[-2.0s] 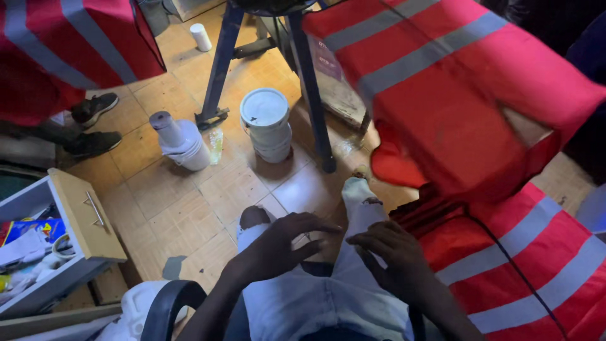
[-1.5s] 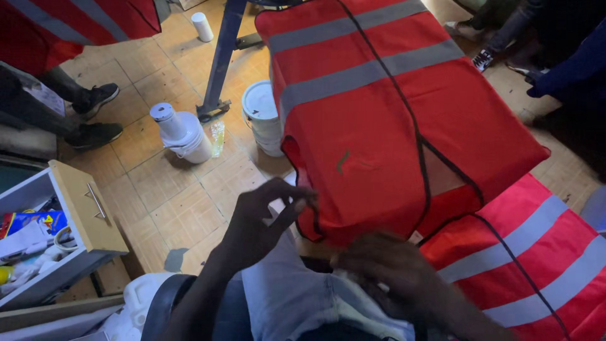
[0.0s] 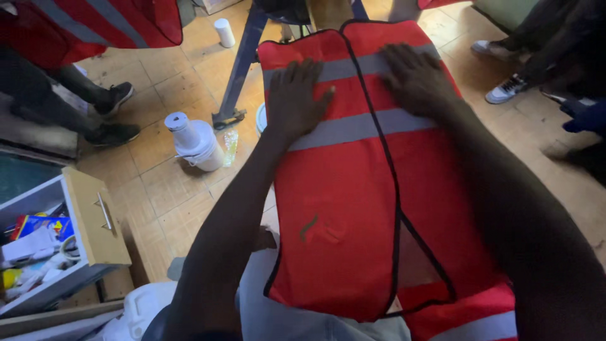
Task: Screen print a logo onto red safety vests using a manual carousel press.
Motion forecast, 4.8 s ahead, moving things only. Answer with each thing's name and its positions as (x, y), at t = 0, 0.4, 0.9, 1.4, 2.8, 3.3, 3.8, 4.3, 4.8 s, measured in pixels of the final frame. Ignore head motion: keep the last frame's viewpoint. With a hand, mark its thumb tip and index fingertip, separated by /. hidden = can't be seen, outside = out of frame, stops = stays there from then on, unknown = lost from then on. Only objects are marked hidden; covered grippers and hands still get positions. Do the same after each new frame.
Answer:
red safety vest: (374, 166) (381, 165) (384, 160) (371, 162) (364, 169) (377, 203) (322, 189) (82, 63) (82, 63)
left hand: (333, 87)/(320, 59) (345, 89)/(322, 60) (341, 89)/(318, 58) (332, 91)/(311, 60) (265, 239)/(271, 224) outside outside outside (230, 326)/(234, 316)
right hand: (381, 75)/(382, 48) (398, 61)/(415, 35) (444, 96)/(460, 74) (426, 145)/(425, 138) (487, 229)/(491, 199) (511, 332)/(551, 295) (497, 335)/(500, 336) (461, 332)/(457, 331) (408, 326)/(399, 325)

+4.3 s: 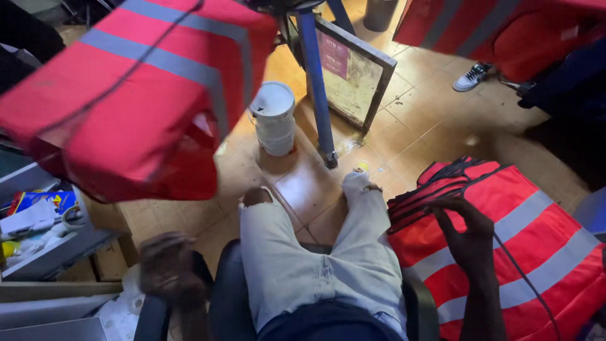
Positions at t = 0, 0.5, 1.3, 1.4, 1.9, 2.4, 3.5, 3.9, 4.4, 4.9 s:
red safety vest: (507, 30) (507, 30) (362, 95) (361, 95) (355, 97) (355, 108) (352, 106) (357, 101) (362, 111) (373, 123)
left hand: (177, 256)/(184, 241) (245, 217)/(249, 209) (336, 61)/(332, 49) (342, 56)/(329, 43) (299, 62)/(271, 43) (319, 45)/(305, 28) (297, 41)/(266, 28) (280, 92)/(259, 75) (258, 231)/(261, 238) (298, 266)/(289, 266)
right hand: (434, 208)/(431, 207) (393, 211)/(386, 210) (339, 95)/(334, 62) (335, 86)/(335, 58) (404, 76)/(406, 49) (327, 51)/(322, 34) (399, 74)/(396, 66) (422, 105)/(424, 81) (471, 195)/(478, 181) (504, 208)/(520, 190)

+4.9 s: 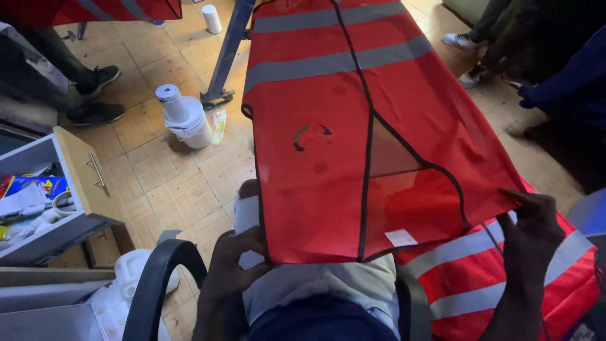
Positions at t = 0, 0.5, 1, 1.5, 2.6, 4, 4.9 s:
red safety vest: (365, 118) (362, 116) outside stops
red safety vest: hidden hidden hidden hidden hidden (306, 106) (331, 110)
left hand: (282, 264)/(273, 263) (274, 253)/(271, 246) (208, 245)/(228, 252) (332, 258)/(335, 267) (344, 271)/(339, 272) (274, 75)/(266, 40) (276, 33)/(253, 5)
right hand: (495, 210)/(512, 192) (502, 203)/(508, 197) (478, 222)/(475, 206) (371, 229)/(354, 235) (325, 245)/(320, 246) (348, 104)/(353, 67) (375, 40)/(384, 17)

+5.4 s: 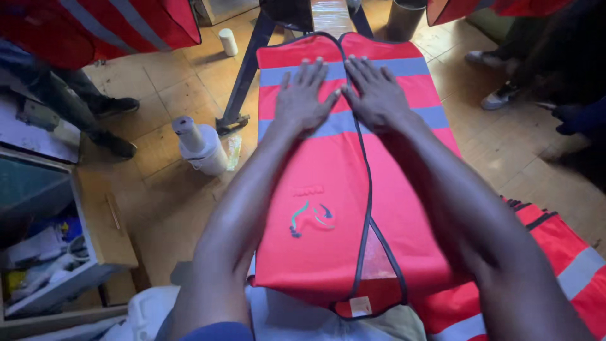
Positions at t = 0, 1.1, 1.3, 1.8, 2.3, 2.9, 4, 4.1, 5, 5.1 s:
red safety vest: (358, 170) (361, 169) (360, 173) (364, 181) (369, 186) (380, 181) stops
red safety vest: (530, 275) (530, 275) (530, 275) (530, 275) (530, 275) (530, 275) outside outside outside outside
left hand: (341, 89)/(326, 62) (313, 81)/(299, 57) (319, 89)/(300, 60) (313, 101)/(296, 71) (277, 123)/(268, 99) (280, 261)/(275, 250) (446, 319)/(444, 283) (445, 320)/(443, 279) (438, 339)/(444, 322) outside/(439, 332)
right hand: (343, 86)/(346, 60) (318, 146)/(322, 109) (337, 160)/(334, 122) (364, 242)/(350, 200) (362, 319)/(364, 266) outside/(387, 330) (507, 263)/(507, 252) (509, 259)/(509, 249) (605, 310)/(588, 290) (582, 312)/(567, 286)

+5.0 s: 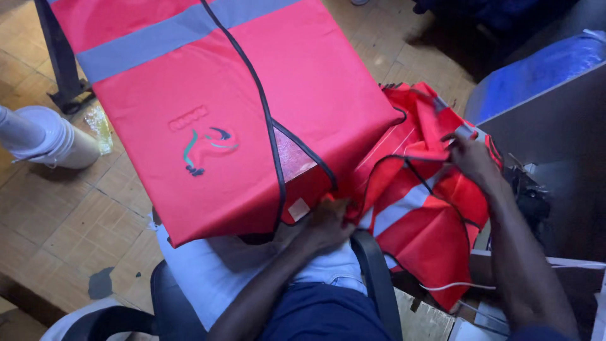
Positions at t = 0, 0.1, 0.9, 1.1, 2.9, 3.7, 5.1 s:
red safety vest: outside outside outside outside outside (243, 87) (248, 83)
red safety vest: (426, 199) (424, 201) (418, 196) (417, 202) (377, 214) stops
left hand: (352, 225)/(354, 210) (359, 240)/(352, 219) (344, 240)/(346, 227) (348, 242)/(347, 231) (157, 224)/(159, 235) (179, 45)/(137, 3) (211, 34)/(200, 1)
right hand: (456, 148)/(444, 137) (443, 156)/(431, 140) (411, 138)/(392, 127) (404, 143)/(383, 133) (409, 80)/(399, 59) (239, 81)/(221, 29) (272, 115)/(245, 90)

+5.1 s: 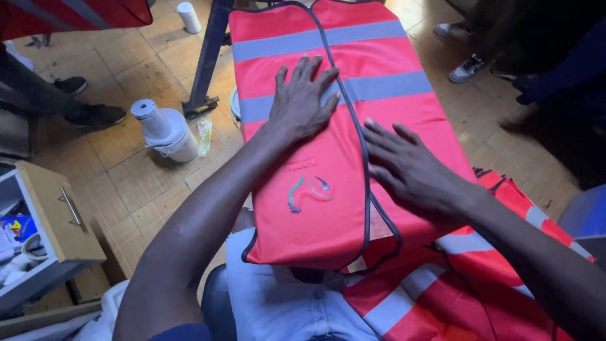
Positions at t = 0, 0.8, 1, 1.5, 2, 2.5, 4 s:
red safety vest: (346, 133) (342, 136) (339, 134) (337, 138) (330, 131) (329, 132) outside
left hand: (337, 95)/(336, 70) (342, 105)/(334, 66) (346, 107)/(332, 67) (295, 75)/(294, 49) (294, 73)/(286, 45) (279, 69)/(263, 39) (346, 258)/(351, 226)
right hand: (370, 171)/(353, 144) (380, 203)/(358, 169) (399, 224)/(368, 199) (310, 142)/(294, 109) (356, 180)/(340, 145) (310, 68)/(308, 37) (364, 249)/(357, 228)

